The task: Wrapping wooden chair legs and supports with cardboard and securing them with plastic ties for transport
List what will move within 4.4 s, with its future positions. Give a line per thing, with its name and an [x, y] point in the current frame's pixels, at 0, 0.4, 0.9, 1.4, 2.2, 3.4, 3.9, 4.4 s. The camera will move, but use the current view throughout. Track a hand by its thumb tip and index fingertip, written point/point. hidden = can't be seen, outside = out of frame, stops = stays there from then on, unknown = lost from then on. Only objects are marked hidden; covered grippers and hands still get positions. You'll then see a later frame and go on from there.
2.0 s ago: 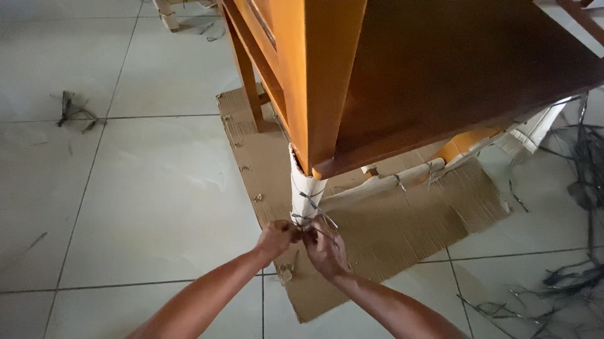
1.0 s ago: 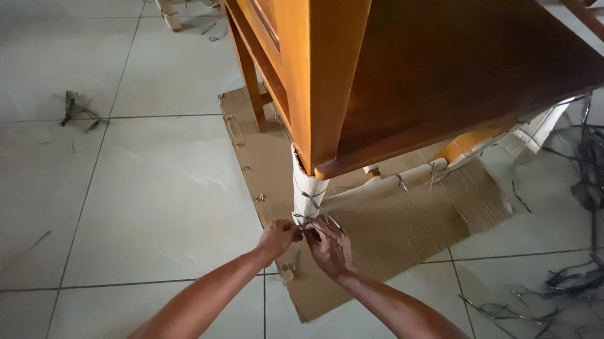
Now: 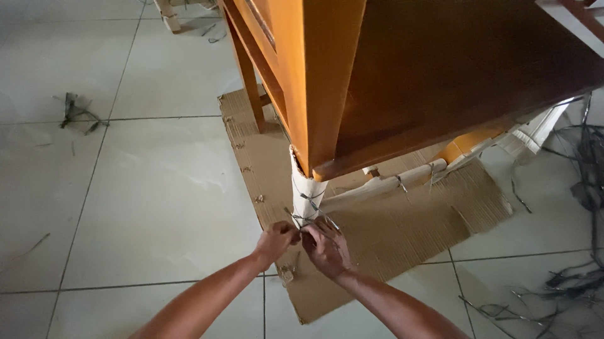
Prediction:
wooden chair: [377, 87] [377, 87] [377, 87] [377, 87] [377, 87] [344, 70] [356, 44] [392, 21]
black plastic tie: [300, 230] [298, 229] [299, 230] [299, 232] [324, 241] stops
left hand: [293, 243]/[294, 238] [295, 240]/[295, 238] [290, 241]/[294, 240] [298, 234]/[293, 232] [289, 232]/[291, 231] [285, 120]/[265, 61] [314, 97]/[304, 53] [383, 89]/[386, 44]
right hand: [302, 237]/[301, 231] [303, 235]/[301, 233] [301, 235]/[302, 233] [307, 233]/[304, 233] [319, 264]/[318, 259] [336, 192]/[374, 134] [354, 182]/[387, 112] [432, 105]/[427, 88]

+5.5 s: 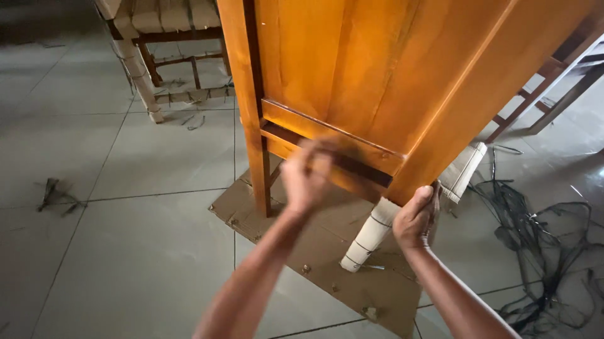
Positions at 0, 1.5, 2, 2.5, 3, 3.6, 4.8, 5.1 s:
wooden chair: [349, 108] [339, 113] [348, 117] [360, 138] [432, 147] stops
left hand: [326, 152]/[336, 146] [227, 159]/[234, 177] [285, 204]/[277, 192] [323, 230]/[333, 212] [317, 251]/[319, 248] [392, 307]/[392, 304] outside outside/[393, 338]
right hand: [423, 186]/[423, 174] [428, 167]/[422, 167] [423, 142]/[443, 145] [433, 162]/[438, 154] [407, 243]/[393, 228] [457, 322]/[450, 320] outside outside

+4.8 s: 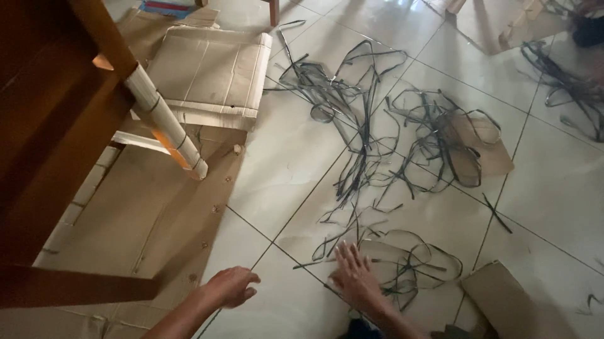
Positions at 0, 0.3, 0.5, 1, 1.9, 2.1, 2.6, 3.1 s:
left hand: [250, 293]/[255, 284] [245, 295]/[249, 287] [239, 295]/[243, 286] [262, 278]/[266, 271] [270, 252]/[275, 244] [242, 264]/[245, 242] [234, 255]/[233, 240] [254, 175]/[242, 160]
right hand: [329, 278]/[336, 247] [328, 284]/[335, 250] [327, 287]/[336, 251] [323, 293]/[332, 253] [341, 291]/[344, 275] [336, 296]/[343, 275] [342, 258]/[344, 250] [325, 184]/[341, 176]

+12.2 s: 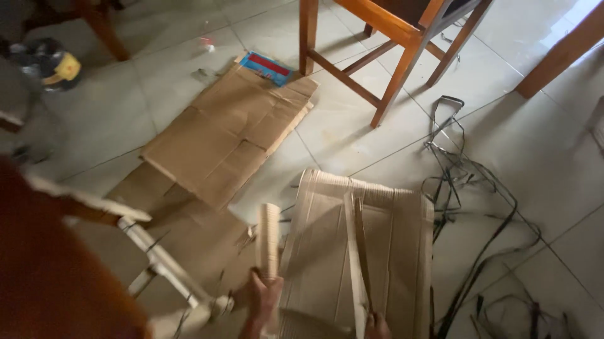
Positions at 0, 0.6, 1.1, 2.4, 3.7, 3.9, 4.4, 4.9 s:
wide corrugated cardboard strip: [359, 259] [316, 325] outside outside outside outside outside outside
rolled cardboard strip: [269, 250] [291, 299] outside stops
left hand: [279, 278]/[259, 276] outside outside outside outside outside outside outside
right hand: [368, 317]/[369, 314] outside outside outside outside outside outside outside

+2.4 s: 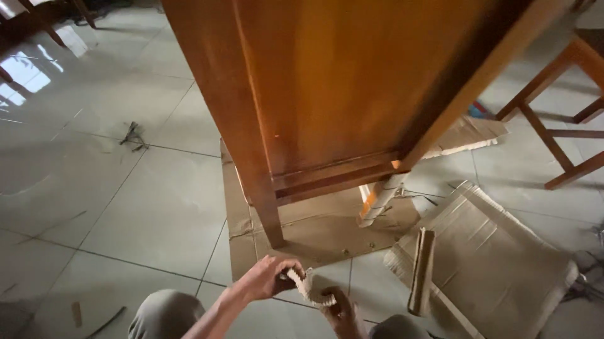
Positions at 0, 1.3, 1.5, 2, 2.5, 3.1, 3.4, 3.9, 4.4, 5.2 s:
wooden chair: [326, 122] [326, 122] [326, 122] [326, 122] [326, 122] [326, 122] [326, 122] [305, 136] [289, 131] [297, 126]
wide corrugated cardboard strip: [310, 287] [304, 239] [308, 241] [292, 236] [295, 234] [302, 226] [301, 223] [291, 223] [282, 226] [293, 214]
left hand: [289, 284]/[303, 278] [303, 239]/[307, 225] [307, 238]/[309, 229] [299, 238]/[297, 228] [305, 234]/[303, 225] [307, 227]/[308, 225] [307, 228]/[305, 220] [302, 229]/[299, 224] [297, 228]/[296, 218] [306, 226]/[302, 210]
right hand: [323, 307]/[324, 296] [308, 271]/[316, 262] [317, 273]/[320, 271] [293, 257]/[298, 258] [293, 250]/[304, 244] [299, 247]/[308, 241] [298, 241]/[306, 241] [321, 200]/[339, 185] [309, 203]/[328, 177] [321, 237]/[337, 218]

